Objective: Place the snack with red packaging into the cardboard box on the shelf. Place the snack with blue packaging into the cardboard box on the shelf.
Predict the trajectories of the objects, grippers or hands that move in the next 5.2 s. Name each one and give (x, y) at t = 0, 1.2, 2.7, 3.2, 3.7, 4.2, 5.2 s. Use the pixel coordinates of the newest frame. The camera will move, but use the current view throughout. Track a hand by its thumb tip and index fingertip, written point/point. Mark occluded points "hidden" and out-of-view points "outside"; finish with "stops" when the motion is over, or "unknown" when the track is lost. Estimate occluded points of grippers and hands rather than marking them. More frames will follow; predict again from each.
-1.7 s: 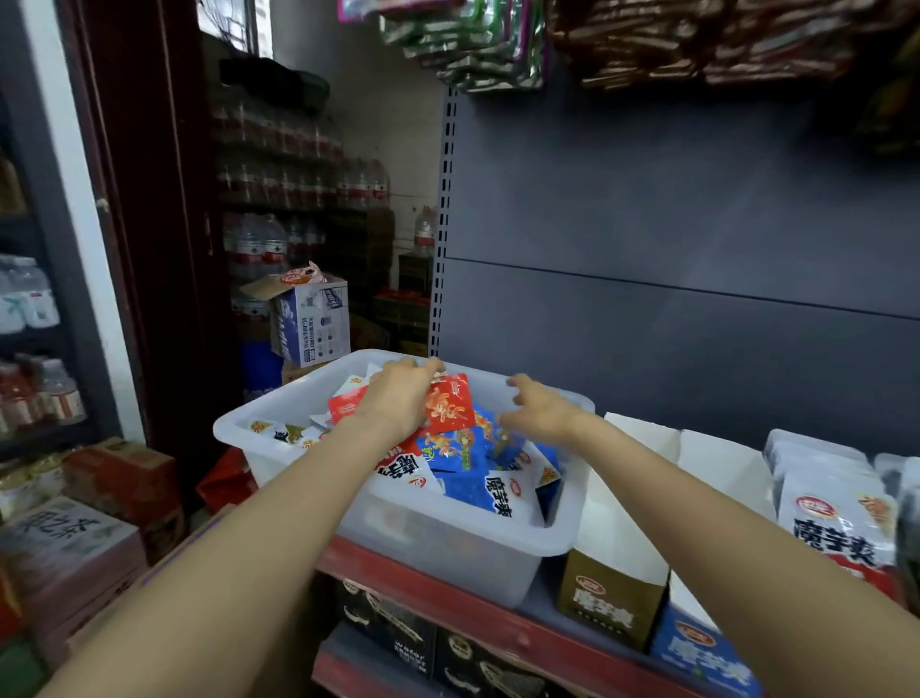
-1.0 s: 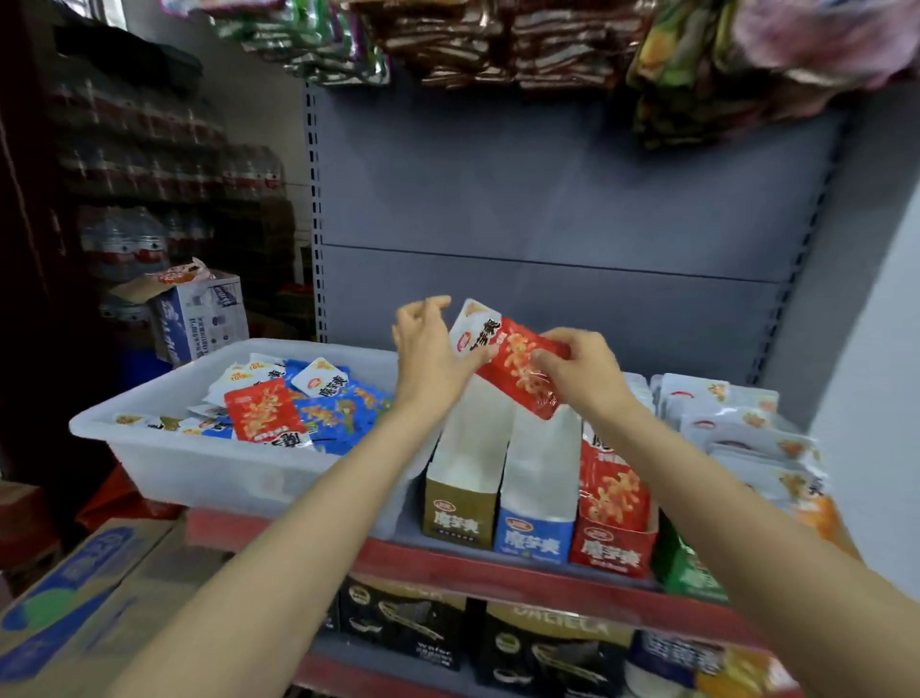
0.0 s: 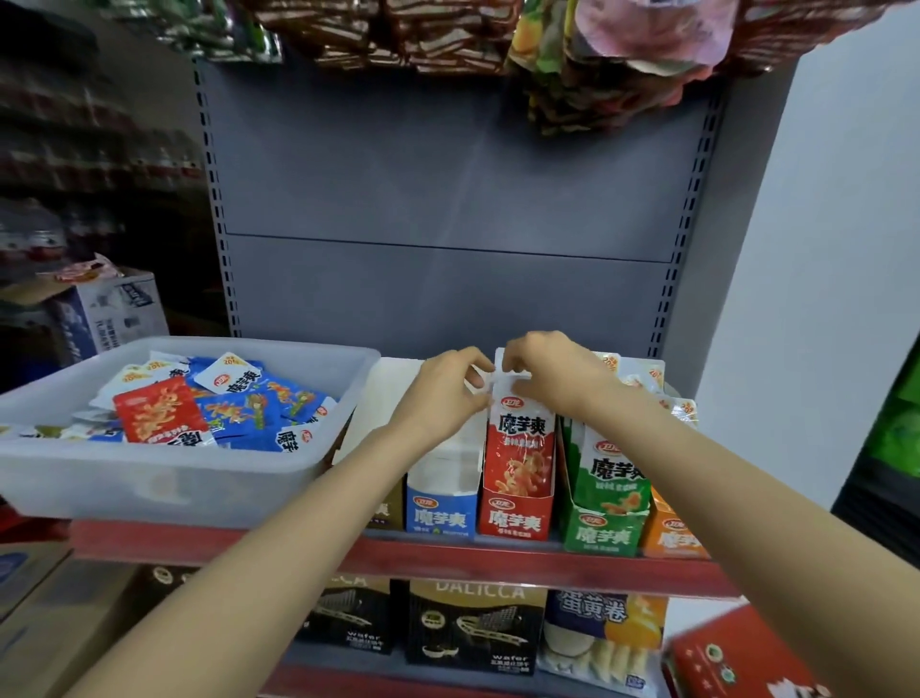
red snack packet: (161, 413) (148, 404) (531, 419) (500, 430) stops
blue snack packet: hidden hidden (210, 420) (210, 420) (210, 420) (203, 398) (415, 337)
left hand: (494, 392)/(492, 365) (141, 387)/(110, 373) (519, 404)/(501, 368) (457, 388)/(451, 361) (219, 414)/(201, 375) (205, 428)/(200, 378) (417, 348)/(413, 306)
right hand: (516, 378)/(506, 365) (184, 434)/(211, 393) (511, 364)/(518, 349) (486, 373)/(479, 342) (262, 418)/(269, 373) (257, 403)/(264, 389) (436, 352)/(440, 272)

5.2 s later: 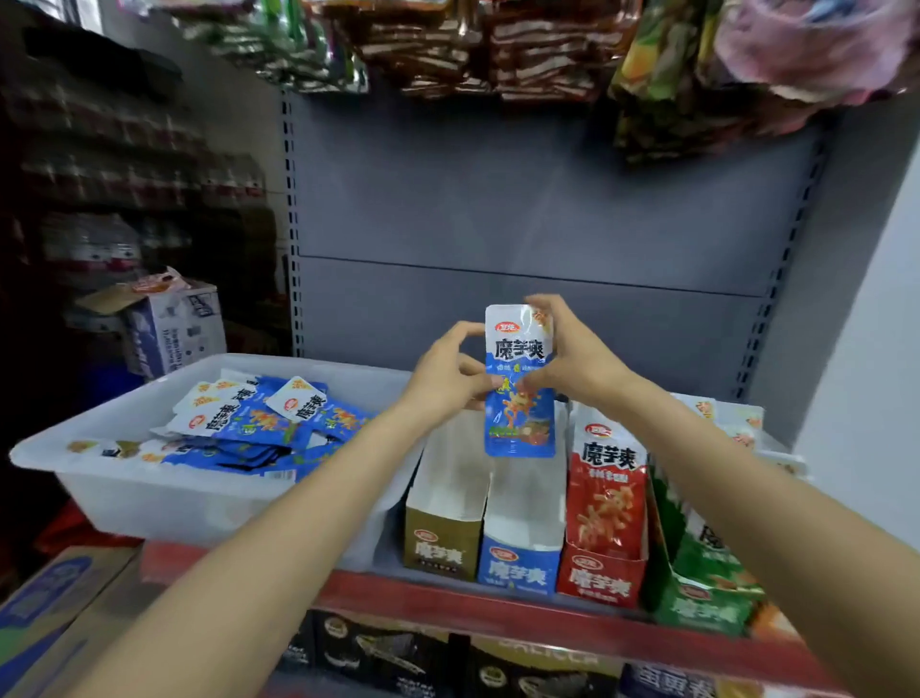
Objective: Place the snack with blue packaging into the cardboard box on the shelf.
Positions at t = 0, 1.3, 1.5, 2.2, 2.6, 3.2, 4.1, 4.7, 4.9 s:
blue snack packet: (519, 381) (484, 418) (484, 418) (484, 418) (484, 418) hidden hidden hidden hidden
blue snack packet: (313, 410) (313, 410) (321, 409) (374, 354) (521, 362) (536, 433) (537, 419) stops
blue snack packet: (237, 420) (237, 420) (237, 420) (237, 420) (237, 420) (237, 420) (237, 420) (272, 423) (280, 423)
left hand: (498, 383)/(494, 338) (344, 382)/(343, 369) (301, 404)/(288, 387) (356, 362)/(342, 332) (502, 379)/(499, 333) (513, 418)/(516, 391) (317, 413)/(308, 384) (276, 443)/(266, 400) (277, 446)/(270, 404)
right hand: (519, 388)/(524, 304) (389, 376)/(391, 354) (340, 415)/(347, 387) (370, 355)/(382, 318) (522, 356)/(530, 291) (558, 393)/(554, 386) (357, 403)/(359, 375) (297, 439)/(303, 415) (290, 444)/(306, 411)

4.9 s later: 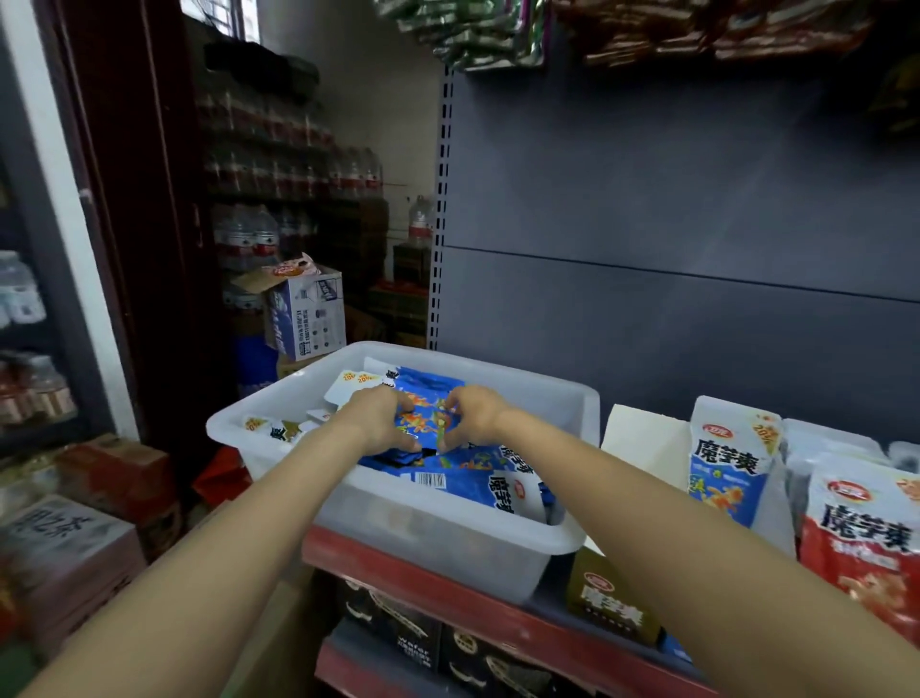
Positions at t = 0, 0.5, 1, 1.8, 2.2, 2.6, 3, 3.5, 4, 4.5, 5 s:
blue snack packet: (421, 419) (473, 382) (749, 407) (767, 450) (746, 494) (755, 482) stops
blue snack packet: (479, 489) (479, 489) (479, 489) (479, 489) (479, 489) (479, 489) (479, 489) (481, 454) (491, 459) (534, 415) (802, 412)
left hand: (422, 444)/(413, 398) (459, 392)/(414, 341) (718, 431)/(708, 359) (694, 417)/(710, 432) (705, 434)/(716, 436) (604, 390)/(617, 383) (454, 442)/(443, 424) (460, 452)/(434, 446) (448, 446)/(440, 412) (500, 420)/(494, 398) (718, 415)/(696, 401)
right hand: (435, 444)/(447, 409) (511, 390)/(525, 383) (756, 385)/(783, 300) (774, 411)/(780, 372) (777, 426)/(748, 408) (666, 403)/(642, 392) (488, 490)/(471, 425) (492, 431)/(491, 421) (544, 421)/(536, 426) (565, 359)/(558, 369) (790, 352)/(852, 370)

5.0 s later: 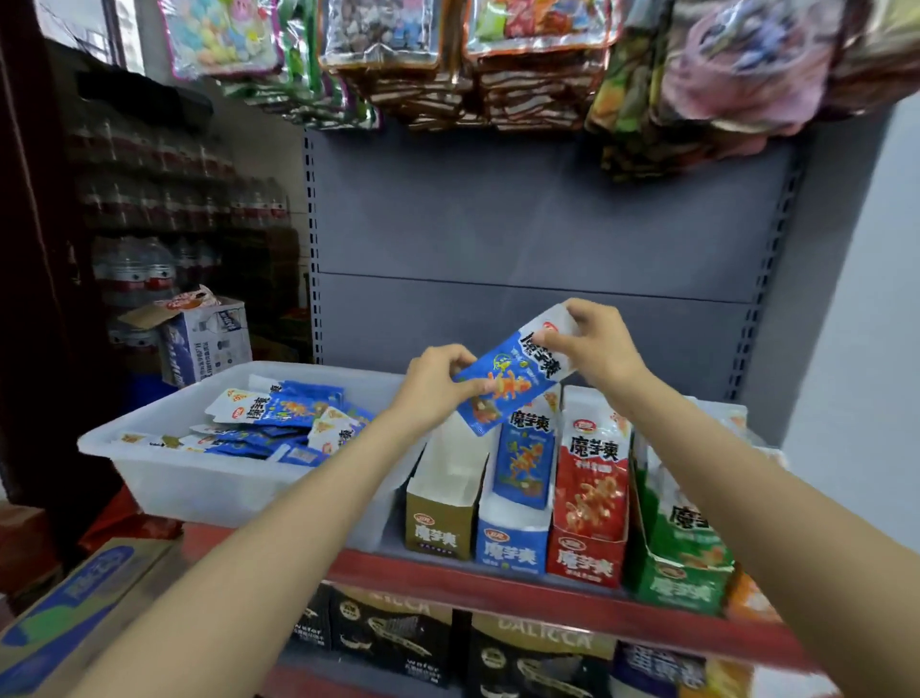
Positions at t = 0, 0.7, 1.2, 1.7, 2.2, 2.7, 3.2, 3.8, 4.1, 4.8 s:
blue snack packet: (517, 370) (541, 365) (530, 404) (516, 407) (516, 407) (516, 407) (516, 407) (516, 407) (516, 407) hidden
blue snack packet: hidden (352, 430) (352, 430) (352, 430) (352, 430) (348, 440) (346, 368) (485, 345) (532, 372) (528, 422)
left hand: (496, 383)/(482, 375) (489, 386)/(511, 386) (481, 396)/(503, 377) (466, 372)/(479, 363) (300, 390)/(309, 380) (289, 418)/(305, 395) (307, 373)/(324, 364) (457, 366)/(465, 357) (489, 397)/(503, 377) (504, 394)/(512, 375)
right hand: (528, 334)/(561, 342) (538, 341)/(535, 330) (532, 369)/(522, 367) (512, 364)/(510, 357) (358, 402)/(366, 383) (358, 450)/(361, 420) (345, 361)/(352, 356) (495, 339)/(499, 288) (548, 350)/(549, 333) (556, 387)/(540, 382)

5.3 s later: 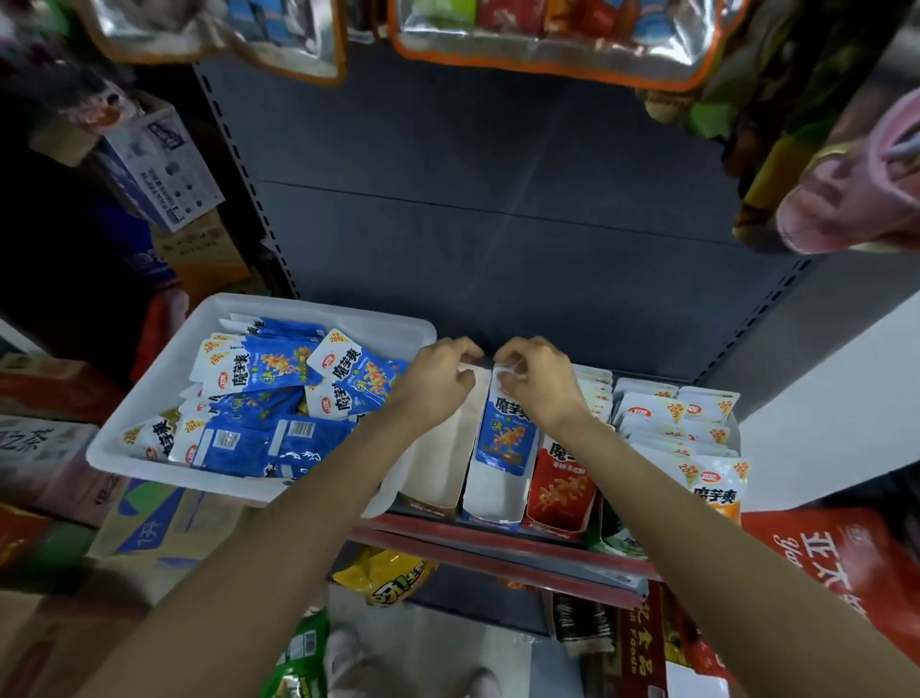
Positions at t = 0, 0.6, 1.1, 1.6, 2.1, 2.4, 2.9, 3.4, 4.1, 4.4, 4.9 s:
blue snack packet: (355, 366) (352, 365) (370, 372) (353, 370) (497, 379) (503, 410) (502, 424) stops
blue snack packet: (259, 367) (259, 367) (259, 367) (259, 367) (259, 367) (259, 367) (259, 367) (259, 367) (261, 365) (249, 360) (331, 360)
left hand: (462, 370)/(478, 352) (304, 386)/(298, 333) (272, 388)/(286, 339) (291, 354)/(300, 345) (462, 369)/(461, 367) (467, 376)/(477, 362) (474, 383)/(485, 356) (334, 354)/(340, 343) (227, 384)/(243, 327) (213, 367)/(227, 303) (307, 339)/(316, 301)
right hand: (504, 372)/(495, 358) (338, 384)/(355, 352) (343, 385)/(356, 342) (359, 352)/(356, 355) (511, 358)/(506, 355) (536, 382)/(530, 380) (534, 384)/(521, 369) (387, 364)/(384, 348) (277, 378)/(288, 354) (260, 365)/(271, 358) (334, 344)/(335, 280)

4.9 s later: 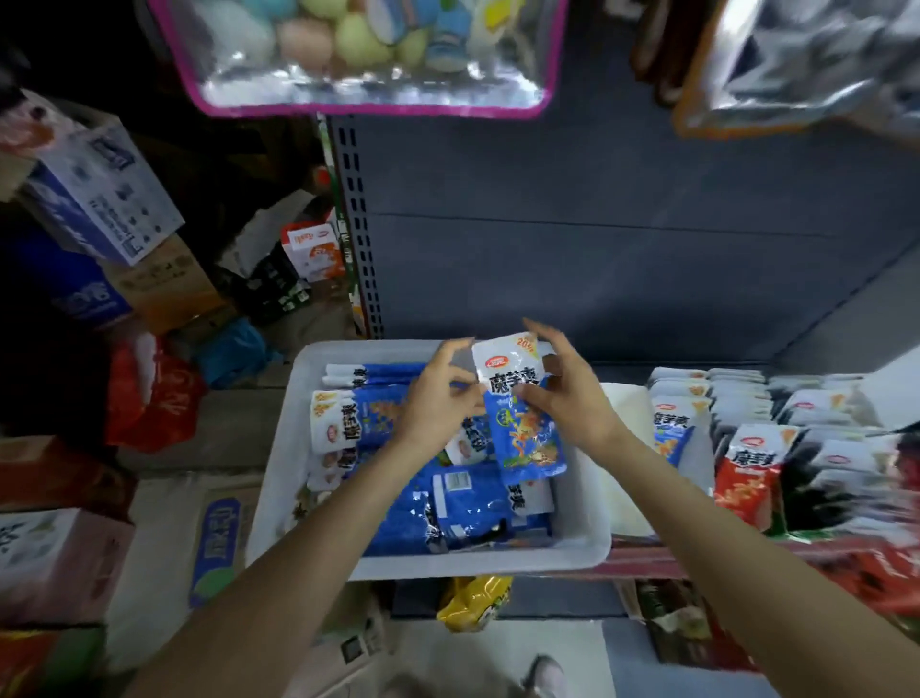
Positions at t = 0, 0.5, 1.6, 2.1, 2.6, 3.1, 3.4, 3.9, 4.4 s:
blue snack packet: (519, 406) (719, 385) (679, 448) stops
blue snack packet: (359, 417) (359, 417) (359, 417) (359, 417) (360, 413) (367, 409) (396, 403) (616, 420) (716, 410)
left hand: (481, 387)/(481, 344) (645, 418)/(628, 370) (589, 403)/(587, 389) (394, 447)/(361, 382) (296, 431)/(298, 388) (309, 417)/(314, 390) (370, 412)/(375, 357) (590, 410)/(589, 389) (703, 392)/(705, 350)
right hand: (515, 388)/(522, 320) (723, 372)/(746, 329) (628, 399)/(614, 385) (421, 453)/(424, 390) (380, 442)/(382, 395) (358, 450)/(383, 386) (377, 444)/(412, 385) (632, 405)/(647, 398) (744, 401)/(740, 352)

